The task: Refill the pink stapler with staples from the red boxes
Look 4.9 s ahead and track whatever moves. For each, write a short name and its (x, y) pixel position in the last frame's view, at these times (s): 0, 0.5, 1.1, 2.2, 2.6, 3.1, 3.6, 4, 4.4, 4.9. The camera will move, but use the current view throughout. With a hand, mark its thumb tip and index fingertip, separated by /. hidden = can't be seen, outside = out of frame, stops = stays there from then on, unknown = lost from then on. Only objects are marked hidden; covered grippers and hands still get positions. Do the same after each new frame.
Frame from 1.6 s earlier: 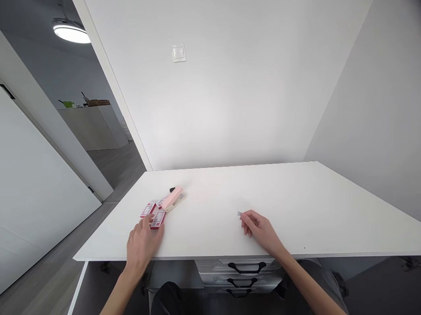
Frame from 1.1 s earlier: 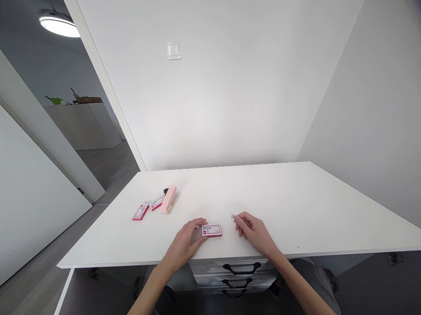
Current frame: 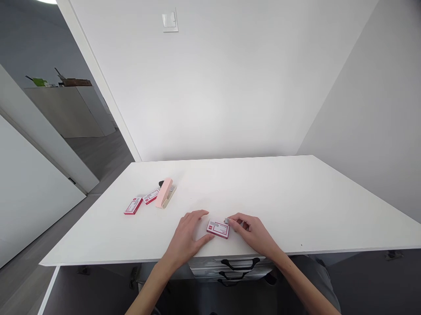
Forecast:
red and white staple box: (218, 228) (213, 218) (213, 221) (210, 232) (209, 233) (211, 235) (212, 223) (215, 223) (217, 224) (217, 228)
small strip of staples: (227, 220) (234, 216) (232, 226) hidden hidden hidden hidden hidden hidden hidden
left hand: (212, 235)/(212, 214) (212, 225)/(212, 212) (214, 227)/(212, 215) (221, 242)/(216, 227) (220, 243)/(215, 231) (220, 243)/(213, 232) (215, 231)/(212, 218) (202, 217)/(211, 215) (206, 218)/(212, 218) (214, 227)/(214, 220)
right hand: (231, 220)/(226, 225) (238, 216)/(233, 224) (234, 223)/(230, 231) (216, 230)/(216, 236) (213, 231)/(215, 238) (207, 226)/(211, 233) (222, 220)/(216, 216) (222, 219)/(216, 218) (222, 220)/(215, 219) (221, 221)/(213, 224)

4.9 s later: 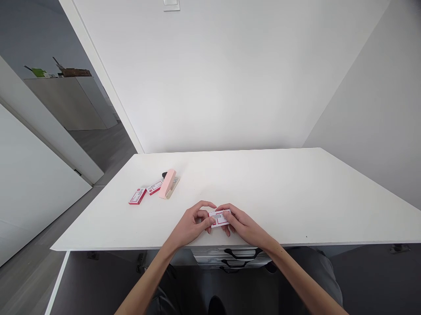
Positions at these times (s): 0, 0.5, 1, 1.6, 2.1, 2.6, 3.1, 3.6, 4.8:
red and white staple box: (220, 218) (220, 216) (148, 211) (140, 206) stops
left hand: (217, 217)/(217, 211) (222, 225)/(219, 208) (151, 217)/(146, 207) (156, 219)/(154, 212) (198, 211)/(194, 218) (193, 208)/(190, 215) stops
right hand: (225, 211)/(216, 214) (225, 208)/(219, 212) (224, 212)/(219, 210) (247, 213)/(243, 216) (261, 204)/(264, 217) (260, 208)/(278, 216) stops

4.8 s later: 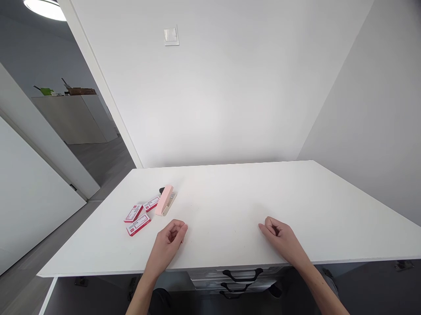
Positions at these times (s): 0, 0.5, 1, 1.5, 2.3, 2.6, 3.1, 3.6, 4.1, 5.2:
pink stapler: (165, 199) (165, 199) (165, 199) (165, 199) (165, 199) (165, 199) (165, 199) (171, 198) (219, 217) (245, 227)
left hand: (187, 226)/(185, 233) (188, 226)/(186, 233) (188, 226)/(186, 233) (190, 225)/(187, 233) (190, 224)/(187, 233) (190, 225)/(187, 233) (173, 213)/(169, 211) (173, 209)/(170, 201) (208, 217)/(210, 206) (238, 236)/(241, 219)
right hand: (261, 225)/(277, 233) (261, 225)/(277, 234) (261, 225)/(276, 233) (261, 225)/(277, 233) (260, 224)/(277, 233) (260, 224)/(276, 233) (261, 224)/(277, 233) (261, 224)/(277, 233) (261, 224)/(276, 233) (243, 234)/(243, 221)

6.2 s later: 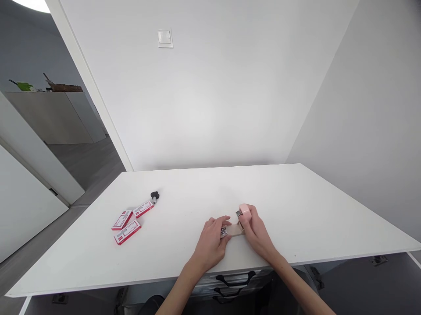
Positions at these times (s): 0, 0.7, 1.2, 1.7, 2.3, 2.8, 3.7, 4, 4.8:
pink stapler: (239, 222) (242, 221) (255, 209) (252, 213) (247, 220) (242, 224) (247, 226) (247, 227) (252, 232)
red and white staple box: (128, 232) (128, 232) (128, 232) (128, 232) (128, 232) (130, 233) (135, 234) (148, 240) (219, 271)
left hand: (228, 237)/(232, 221) (229, 229)/(231, 221) (256, 206)/(256, 207) (249, 207)/(247, 208) (234, 223)/(235, 221) (152, 231)/(149, 226) (143, 235)/(137, 228) (154, 242)/(152, 231) (229, 285)/(220, 257)
right hand: (242, 215)/(239, 211) (262, 204)/(251, 203) (263, 205)/(252, 197) (255, 206)/(249, 208) (262, 204)/(252, 208) (263, 205)/(251, 211) (271, 225)/(269, 219) (274, 227)/(272, 222) (239, 256)/(228, 253)

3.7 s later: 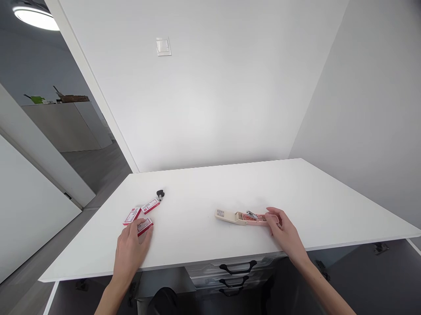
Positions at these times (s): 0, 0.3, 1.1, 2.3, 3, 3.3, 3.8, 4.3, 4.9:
red and white staple box: (144, 227) (156, 232) (217, 252) (197, 224) (204, 223) (205, 222) (202, 221) (203, 225) (200, 234)
left hand: (151, 227)/(146, 222) (161, 233)/(159, 224) (225, 261)/(218, 239) (200, 230)/(198, 221) (196, 227)/(197, 219) (192, 224)/(193, 219) (192, 224)/(191, 219) (197, 227)/(197, 221) (204, 240)/(200, 228)
right hand: (267, 215)/(267, 210) (270, 217)/(270, 213) (235, 239)/(226, 239) (207, 223)/(205, 221) (209, 226)/(209, 216) (210, 224)/(211, 216) (210, 225)/(210, 222) (212, 222)/(211, 217) (210, 229)/(205, 223)

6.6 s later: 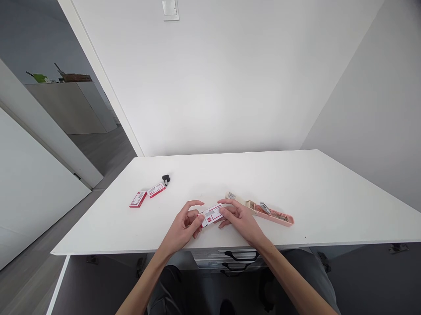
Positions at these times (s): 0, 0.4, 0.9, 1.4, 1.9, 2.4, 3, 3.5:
red and white staple box: (212, 214) (211, 218) (209, 213) (166, 202) (156, 202) stops
small strip of staples: (205, 219) (205, 219) (205, 219) (205, 219) (205, 219) (205, 219) (204, 215) (209, 208)
left hand: (204, 214)/(204, 206) (206, 217)/(207, 208) (207, 219)/(207, 208) (170, 205)/(164, 198) (164, 209)/(161, 200) (205, 219)/(205, 215) (203, 215)/(202, 213) (207, 209)/(208, 208)
right hand: (221, 208)/(217, 205) (219, 212)/(213, 209) (217, 215)/(216, 209) (217, 213)/(216, 207) (224, 225)/(220, 222) (307, 218)/(303, 215) (283, 222)/(281, 216) (281, 212)/(278, 209)

